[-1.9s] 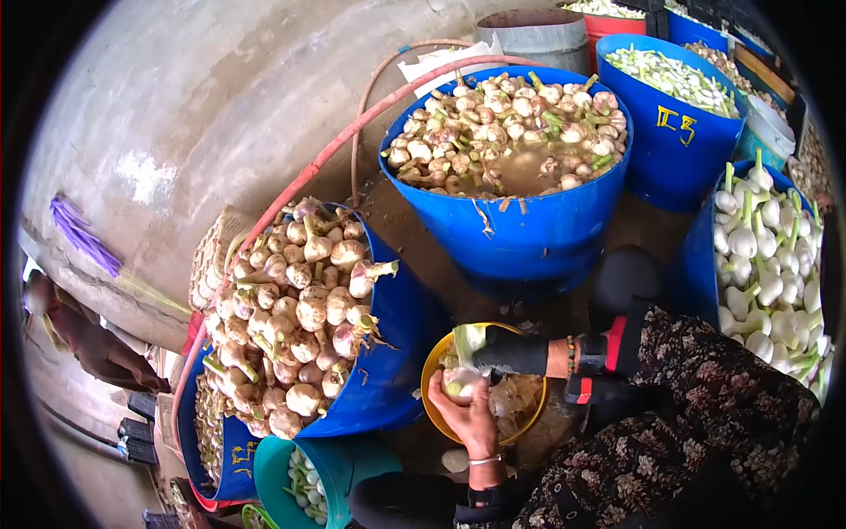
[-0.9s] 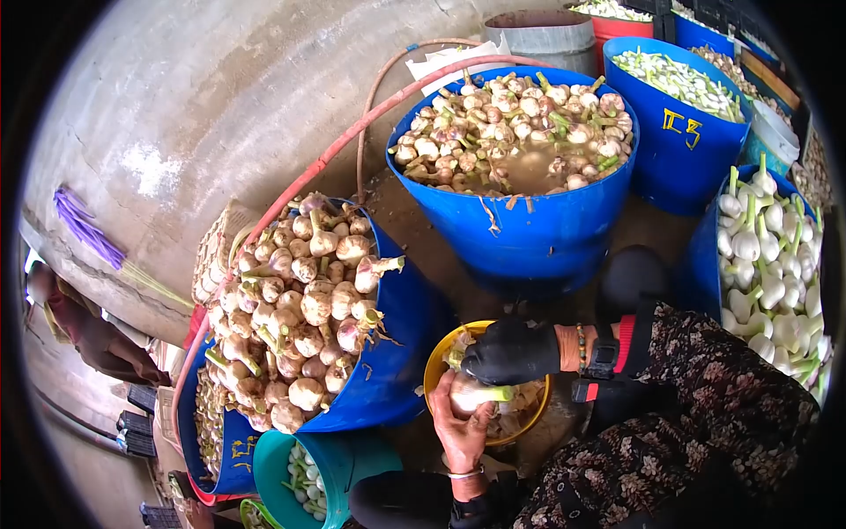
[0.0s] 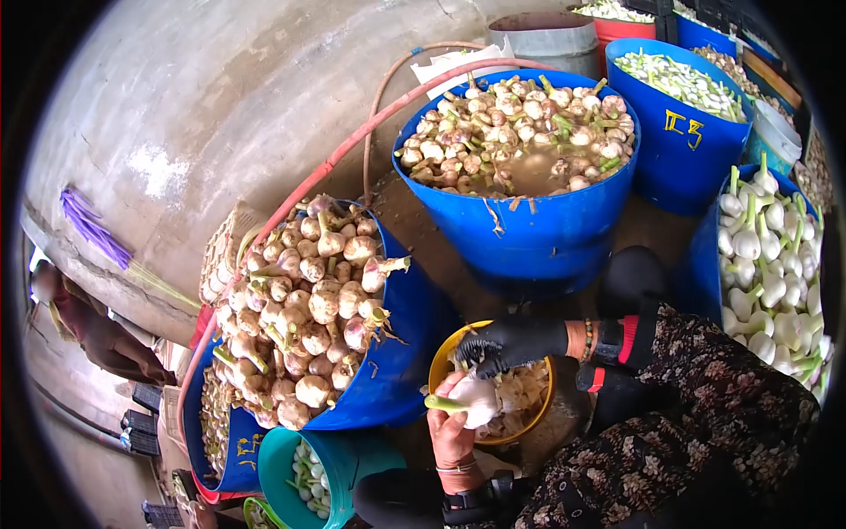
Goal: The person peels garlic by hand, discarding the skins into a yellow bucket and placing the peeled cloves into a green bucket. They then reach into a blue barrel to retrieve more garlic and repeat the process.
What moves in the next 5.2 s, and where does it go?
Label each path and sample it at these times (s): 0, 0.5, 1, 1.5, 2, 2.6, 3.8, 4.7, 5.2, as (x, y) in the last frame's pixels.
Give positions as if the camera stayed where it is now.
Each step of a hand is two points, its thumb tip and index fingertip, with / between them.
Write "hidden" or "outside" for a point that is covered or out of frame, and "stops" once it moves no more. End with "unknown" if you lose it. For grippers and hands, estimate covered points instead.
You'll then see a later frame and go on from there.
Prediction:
garlic bulb with green stalk: (472, 402) (449, 386) (445, 421) (453, 405) (447, 405) (433, 411) hidden hidden hidden
garlic bulb with green stalk: hidden hidden hidden hidden hidden hidden hidden (465, 377) (446, 395)
left hand: (463, 412)/(453, 374) (440, 387)/(435, 373) (422, 421)/(436, 396) (443, 403)/(437, 385) (417, 405)/(431, 389) (398, 409)/(419, 396) (379, 429)/(368, 424) (455, 384)/(447, 361) (467, 404)/(432, 382)
right hand: (474, 373)/(467, 365) (476, 398)/(473, 394) (481, 355)/(477, 349) (460, 399)/(456, 380) (465, 394)/(458, 377) (483, 384)/(471, 368) (563, 186)/(571, 170) (475, 388)/(454, 371) (463, 383)/(444, 378)

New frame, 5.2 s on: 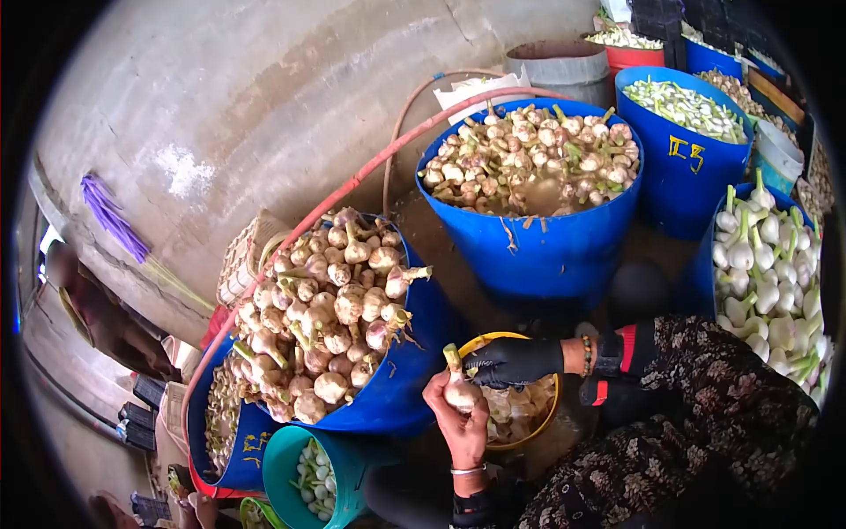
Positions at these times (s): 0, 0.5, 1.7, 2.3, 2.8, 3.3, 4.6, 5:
garlic bulb with green stalk: (461, 390) (470, 369) (493, 365) (467, 381) (471, 390) (467, 388) hidden hidden
left hand: (480, 398)/(449, 377) (469, 379)/(464, 352) (507, 368)/(490, 352) (486, 390)/(452, 370) (467, 395)/(455, 373) (459, 385)/(455, 371) unknown
right hand: (477, 379)/(460, 375) (487, 353)/(476, 355) (493, 340)/(488, 343) (485, 367)/(482, 356) (492, 372)/(494, 366) (495, 403)/(498, 399) unknown

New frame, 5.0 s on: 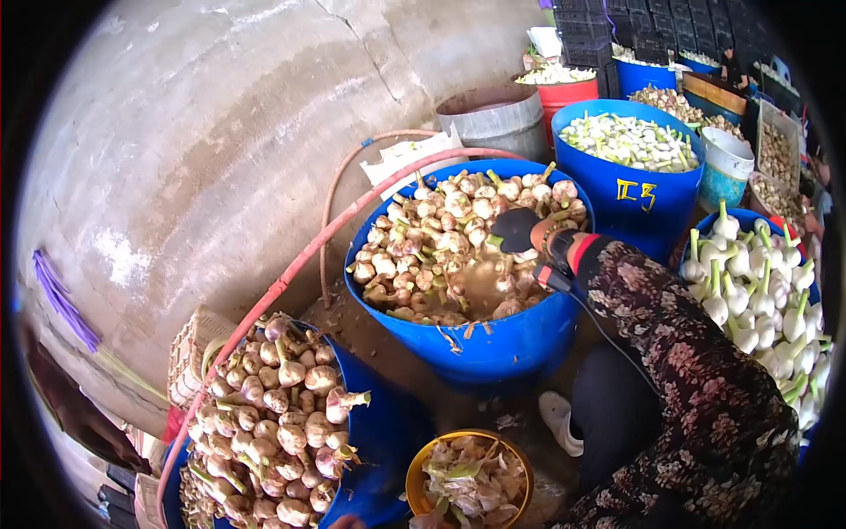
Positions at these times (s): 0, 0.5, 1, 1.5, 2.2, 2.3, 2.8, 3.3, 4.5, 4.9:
large garlic bulb with green stalk: hidden (435, 483) (435, 508) (432, 503) (447, 502) (450, 502) (444, 494) (451, 511) outside (430, 515)
left hand: (360, 519)/(354, 516) (460, 489)/(418, 466) (461, 504)/(409, 499) (424, 524)/(410, 494) (471, 503)/(423, 494) (476, 500)/(426, 495) (455, 491)/(419, 487) outside/(419, 503) outside/(417, 501) (406, 515)/(407, 501)
right hand: (505, 249)/(505, 237) (422, 468)/(416, 453) (451, 496)/(438, 492) (446, 478)/(430, 473) (452, 485)/(439, 478) (451, 480)/(439, 475) (454, 473)/(449, 472) (453, 455)/(456, 451) (454, 507)/(451, 505) (457, 522)/(450, 515)

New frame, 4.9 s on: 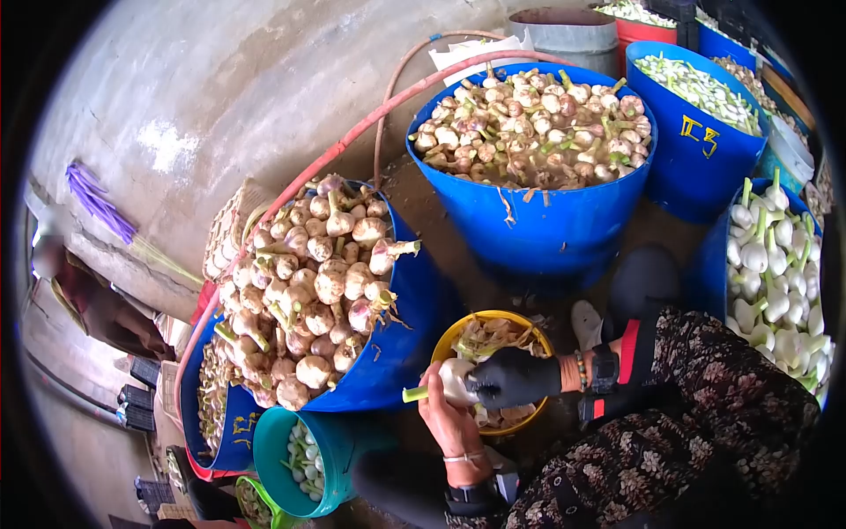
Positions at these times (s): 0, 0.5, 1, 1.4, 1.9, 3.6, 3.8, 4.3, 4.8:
large garlic bulb with green stalk: (457, 384) (434, 417) (441, 386) (437, 408) (423, 403) hidden hidden hidden hidden
left hand: (433, 378)/(436, 364) (418, 419)/(420, 399) (403, 383)/(413, 372) (412, 395)/(425, 386) (392, 402)/(403, 394) unknown
right hand: (482, 397)/(477, 388) (486, 318)/(483, 320) (469, 402)/(466, 386) (483, 372)/(467, 373) (453, 384)/(449, 365) unknown

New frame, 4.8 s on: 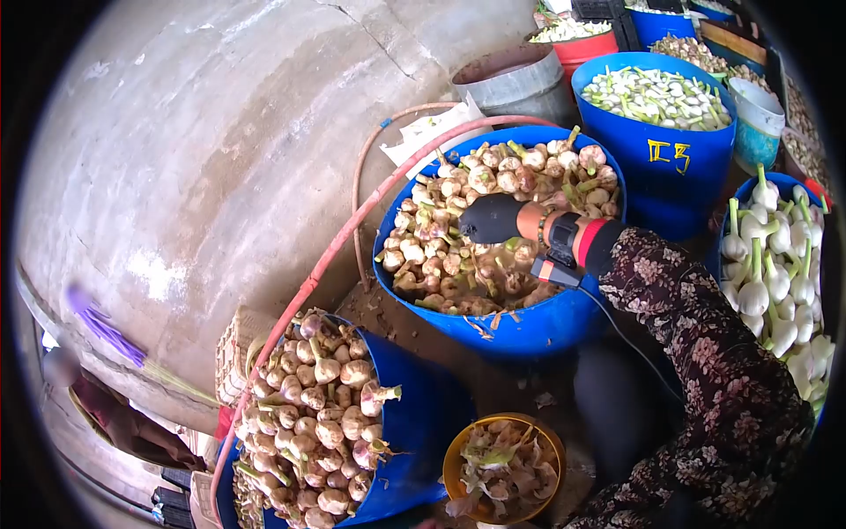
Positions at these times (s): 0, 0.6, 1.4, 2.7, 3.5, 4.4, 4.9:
left hand: (437, 524)/(437, 523) (465, 439)/(456, 430) (474, 468)/(445, 463) (466, 474)/(447, 478) (453, 479)/(447, 463) (476, 481)/(466, 469) (458, 488)/(445, 472)
right hand: (472, 235)/(475, 233) (450, 267)/(437, 247) (462, 470)/(445, 458) (462, 474)/(444, 467) (468, 481)/(465, 469) (470, 463)/(470, 464) (465, 458)/(463, 462)

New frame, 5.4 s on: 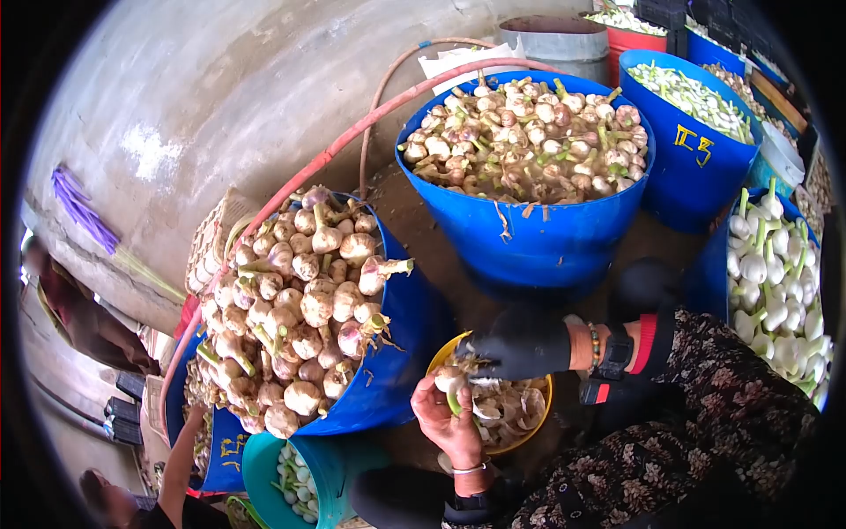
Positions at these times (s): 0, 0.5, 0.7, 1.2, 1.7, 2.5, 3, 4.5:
small garlic bulb with thin stalk: (451, 384) (459, 385) (446, 392) (436, 420) (415, 431) (458, 408) (463, 398) (460, 425)
small garlic bulb with long stalk: hidden hidden hidden hidden hidden hidden (467, 218) (457, 396)
left hand: (467, 386)/(435, 376) (450, 399)/(443, 372) (433, 398)/(438, 378) (412, 413)/(414, 375) (390, 422)/(394, 383) (448, 399)/(444, 381) (484, 380)/(434, 356) (439, 404)/(442, 384)
right hand: (477, 372)/(469, 356) (468, 357)/(467, 348) (466, 363)/(468, 354) (487, 369)/(486, 361) (459, 405)/(459, 393) (517, 180)/(522, 169) (479, 201)/(469, 196) (463, 388)/(443, 372)

